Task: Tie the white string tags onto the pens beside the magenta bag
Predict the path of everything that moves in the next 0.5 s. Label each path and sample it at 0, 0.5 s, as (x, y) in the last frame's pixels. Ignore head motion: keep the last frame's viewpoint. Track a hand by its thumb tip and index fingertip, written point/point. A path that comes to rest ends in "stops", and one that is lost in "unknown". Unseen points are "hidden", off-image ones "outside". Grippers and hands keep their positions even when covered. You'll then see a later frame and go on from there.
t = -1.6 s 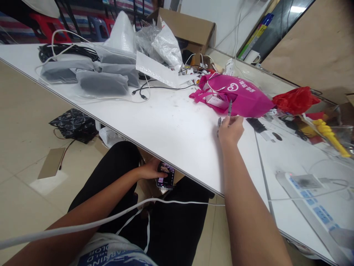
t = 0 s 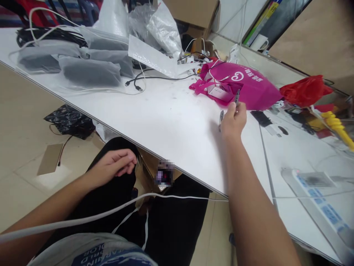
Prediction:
left hand: (137, 157)/(134, 166) (157, 166)/(162, 165)

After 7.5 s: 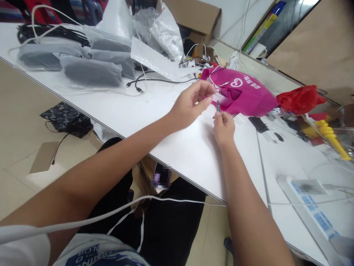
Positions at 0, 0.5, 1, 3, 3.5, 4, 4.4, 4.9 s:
grey and black pen: (218, 110) (217, 111) (218, 111) hidden hidden (213, 114) (211, 114) (208, 113)
dark pen cap: (218, 105) (216, 105) (217, 105) hidden hidden (212, 106) (210, 107) (207, 105)
left hand: (210, 101)/(210, 98) (150, 172)/(151, 155) (162, 175)/(161, 157) (131, 162)/(134, 175) (215, 111)/(215, 112) (217, 111)/(212, 113) (212, 114)/(215, 115) (216, 111)/(208, 113)

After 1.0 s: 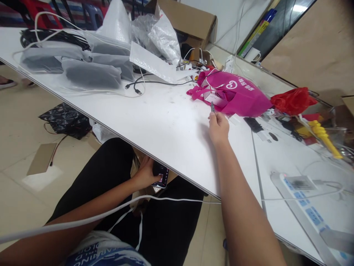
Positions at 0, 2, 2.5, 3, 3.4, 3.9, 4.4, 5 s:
grey and black pen: (213, 112) hidden hidden (208, 115) (206, 114) (203, 113) stops
dark pen cap: (212, 106) hidden hidden (207, 107) (206, 108) (203, 107) (203, 107) (201, 106)
left hand: (160, 175)/(159, 157) (128, 158)/(131, 171) (210, 112)/(210, 113) (212, 112)/(207, 114) (207, 115)/(210, 115) (211, 111)/(203, 114) (211, 111)/(204, 115) (211, 109)/(199, 113)

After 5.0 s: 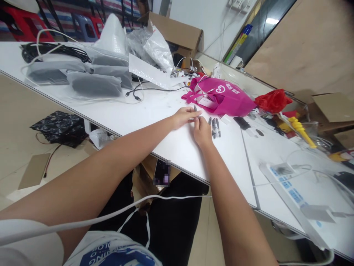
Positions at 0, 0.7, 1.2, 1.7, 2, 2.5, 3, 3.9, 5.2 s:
dark pen cap: (195, 109) (195, 108) (191, 105) (182, 110) (189, 107) stops
left hand: (204, 111)/(195, 115) (203, 110)/(199, 113) (201, 104)/(191, 109) (188, 102)/(186, 102) (203, 109)/(197, 112) (203, 112)/(198, 113) (202, 111)/(198, 114) (202, 111)/(198, 114) (199, 110)/(198, 115)

